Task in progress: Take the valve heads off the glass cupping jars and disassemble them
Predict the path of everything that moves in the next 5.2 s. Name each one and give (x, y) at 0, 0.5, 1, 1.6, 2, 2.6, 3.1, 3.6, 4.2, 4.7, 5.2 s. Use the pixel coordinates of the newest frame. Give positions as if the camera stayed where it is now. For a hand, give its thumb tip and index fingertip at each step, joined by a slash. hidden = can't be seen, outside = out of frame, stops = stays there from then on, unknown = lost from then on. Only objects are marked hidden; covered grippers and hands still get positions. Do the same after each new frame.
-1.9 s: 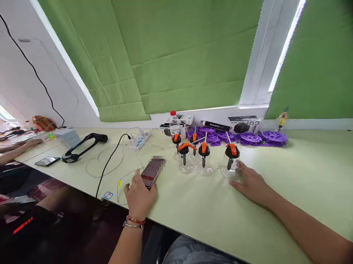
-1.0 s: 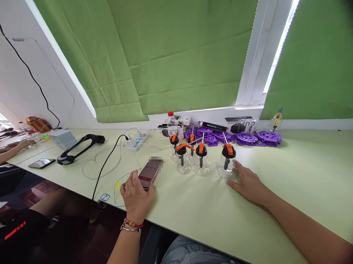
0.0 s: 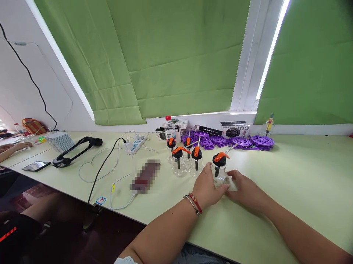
orange and black valve head with metal spout: (220, 160) (221, 178) (213, 179) (206, 179) (206, 178) (206, 178) (204, 178) (204, 175) (203, 169) (214, 170) (208, 171)
clear glass jar: (220, 179) (220, 196) (218, 208) (207, 204) (206, 203) (206, 203) (204, 202) (203, 199) (212, 195) (219, 196) (210, 188)
small brass nozzle tip: hidden (259, 170) (240, 175) (233, 178) (234, 178) (233, 178) (234, 177) (239, 174) hidden hidden hidden
left hand: (229, 187)/(213, 163) (231, 198)/(223, 179) (222, 184)/(214, 172) (215, 174)/(210, 175) (214, 173)/(209, 174) (213, 173)/(208, 174) (212, 172)/(208, 174) (210, 170)/(207, 172) (211, 167)/(206, 161) (223, 175)/(217, 164) (199, 162)/(192, 156)
right hand: (227, 188)/(226, 175) (236, 177)/(232, 181) (238, 169)/(241, 181) (231, 176)/(234, 179) (231, 174)/(235, 182) (230, 175)/(236, 183) (231, 178)/(234, 179) (238, 174)/(238, 174) (234, 184)/(230, 174) (236, 185)/(225, 169) (222, 187)/(219, 178)

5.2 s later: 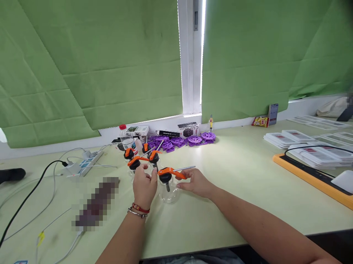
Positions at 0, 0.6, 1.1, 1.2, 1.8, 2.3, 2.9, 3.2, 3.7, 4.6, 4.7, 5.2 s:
orange and black valve head with metal spout: (166, 176) (170, 171) (171, 175) (171, 176) (158, 188) (163, 188) (176, 180) (181, 181) (179, 173) (171, 174) (172, 170) (175, 166)
clear glass jar: (169, 192) (172, 186) (175, 191) (177, 193) (184, 194) (187, 200) (196, 185) (202, 187) (197, 174) (200, 167) (206, 160) (210, 151)
left hand: (156, 169)/(149, 165) (160, 168)/(153, 164) (176, 178)/(172, 167) (177, 176)/(173, 173) (163, 180)/(163, 188) (166, 182)/(166, 185) (184, 189)/(177, 170) (182, 186)/(180, 173) (183, 168)/(183, 167) (171, 165)/(167, 175) (173, 163)/(170, 171) (179, 167)/(177, 167)
right hand: (177, 188)/(176, 180) (175, 195)/(175, 176) (185, 201)/(175, 176) (188, 206)/(177, 178) (191, 202)/(185, 180) (187, 191)/(181, 184) (199, 192)/(196, 176) (204, 198)/(200, 176) (201, 182)/(198, 168) (206, 174)/(200, 159) (208, 165)/(208, 151) (207, 156)/(213, 147)

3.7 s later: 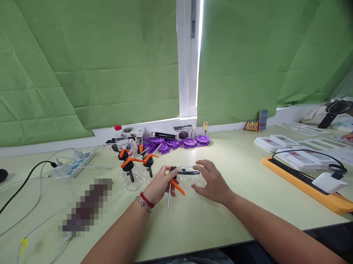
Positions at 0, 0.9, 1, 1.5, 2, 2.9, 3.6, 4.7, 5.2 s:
orange and black valve head with metal spout: (173, 175) (166, 175) (167, 171) (170, 167) (171, 171) (167, 163) stops
clear glass jar: (191, 175) (194, 169) (200, 161) (204, 152) (197, 144) stops
orange and black valve head with metal spout: (148, 161) (148, 161) (148, 161) (148, 161) (148, 161) (155, 161) (159, 169) (159, 173) (158, 174)
clear glass jar: (151, 175) (151, 175) (151, 175) (151, 175) (151, 175) hidden (158, 200) (148, 202) (151, 201)
small brass nozzle tip: hidden hidden hidden hidden hidden (175, 147) (183, 160) (180, 164) (181, 164)
left hand: (178, 169)/(178, 169) (166, 166)/(162, 177) (168, 164)/(164, 172) (173, 169)/(172, 169) (169, 177)/(172, 175) (159, 166)/(163, 154) (163, 167)/(164, 162) (161, 168)/(164, 170) (162, 169)/(164, 170)
right hand: (195, 184)/(192, 169) (200, 176)/(195, 161) (202, 167)/(202, 154) (201, 158)/(207, 150) (188, 171)/(184, 168) (175, 143)/(174, 151) (180, 160)/(181, 164) (182, 165)/(179, 164) (182, 165)/(180, 166)

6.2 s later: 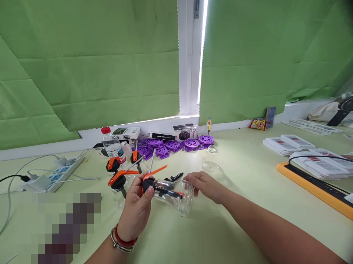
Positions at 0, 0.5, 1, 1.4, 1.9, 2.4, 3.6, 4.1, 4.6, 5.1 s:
orange and black valve head with metal spout: (169, 182) (169, 182) (169, 182) (169, 182) (169, 182) (169, 182) (169, 182) (161, 183) (163, 178) (163, 178)
orange and black valve head with metal spout: (149, 184) (149, 193) (149, 192) (155, 195) (160, 195) (155, 192) (147, 190) stops
clear glass jar: (176, 196) (178, 199) (180, 198) (182, 192) (190, 186) (214, 176) (214, 161) stops
orange and black valve head with metal spout: (117, 181) (117, 181) (117, 181) (117, 181) (117, 181) (117, 181) (117, 180) (104, 176) (155, 193) (155, 190)
clear glass jar: (121, 200) (121, 200) (121, 200) (121, 200) (121, 200) (121, 200) (127, 197) (132, 188) (156, 242) (160, 236)
small brass nozzle tip: hidden hidden hidden hidden hidden hidden hidden (126, 132) (186, 180) (187, 176)
left hand: (152, 185)/(151, 173) (153, 181)/(155, 191) (154, 187)/(155, 187) (161, 188)/(159, 195) (160, 188)/(163, 194) (162, 200)/(149, 199) (129, 179)/(122, 173) (121, 171)/(110, 166) (167, 195)/(164, 181) (166, 189)/(163, 180)
right hand: (187, 175)/(184, 188) (185, 212)/(175, 188) (189, 216)/(177, 181) (185, 206)/(175, 186) (190, 195)/(181, 195) (211, 177)/(215, 167) (189, 181)/(185, 180) (169, 194)/(164, 189) (181, 169)/(188, 181) (185, 172)/(186, 180)

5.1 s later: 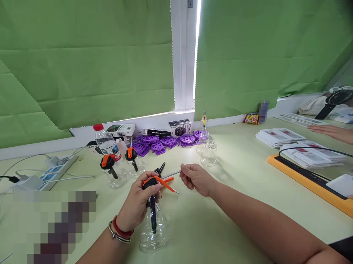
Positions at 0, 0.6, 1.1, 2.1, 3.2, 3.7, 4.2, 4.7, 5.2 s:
orange and black valve head with metal spout: (150, 185) (150, 186) (144, 181) (141, 182) (141, 184) (126, 194) (114, 201) (119, 195) (119, 195)
clear glass jar: (154, 228) (152, 223) (146, 213) (169, 188) (167, 188) (175, 167) (221, 171) (222, 160) (221, 151)
orange and black valve head with metal spout: (131, 154) (131, 154) (131, 154) (131, 154) (131, 154) (131, 154) (131, 154) (130, 154) (122, 152)
clear glass jar: (136, 169) (136, 169) (136, 169) (136, 169) (136, 169) (136, 169) (136, 169) (136, 169) (141, 152)
left hand: (161, 184)/(158, 176) (160, 182)/(157, 177) (152, 177)/(150, 173) (150, 177)/(147, 182) (148, 178)/(147, 182) unknown
right hand: (179, 167)/(181, 175) (177, 170)/(179, 174) (188, 177)/(184, 178) (174, 202)/(173, 176) (179, 186)/(171, 169) (196, 181)/(189, 171) (223, 179)/(227, 167) (221, 167)/(226, 156) (207, 176)/(197, 166)

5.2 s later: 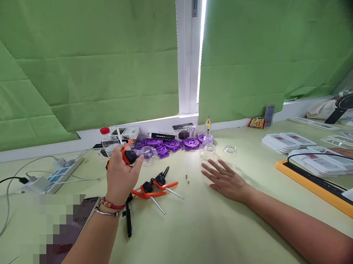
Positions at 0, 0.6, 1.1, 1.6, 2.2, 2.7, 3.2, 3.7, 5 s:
orange and black valve head with metal spout: (129, 155) (147, 182) (149, 186) (157, 188) (149, 182) (156, 189) (158, 203) (158, 204) (156, 200)
clear glass jar: (147, 156) (172, 183) (175, 192) (185, 197) (221, 175) (220, 165) stops
small brass nozzle tip: (117, 129) (143, 152) (150, 149) (157, 156) (145, 149) (161, 155) (182, 177) (183, 180) (187, 179)
left hand: (141, 157)/(127, 145) (153, 179)/(154, 177) (151, 180)/(155, 180) (159, 182)/(164, 184) (151, 176)/(154, 173) (157, 180)/(157, 171) (166, 196)/(172, 189) (167, 196)/(172, 190) (162, 191)/(161, 196)
right hand: (212, 181)/(202, 171) (177, 172)/(173, 173) (183, 187)/(173, 175) (186, 207)/(179, 185) (218, 180)/(225, 168) (208, 178)/(213, 161) (180, 173)/(185, 183) (180, 174)/(183, 184) (192, 180)/(189, 181)

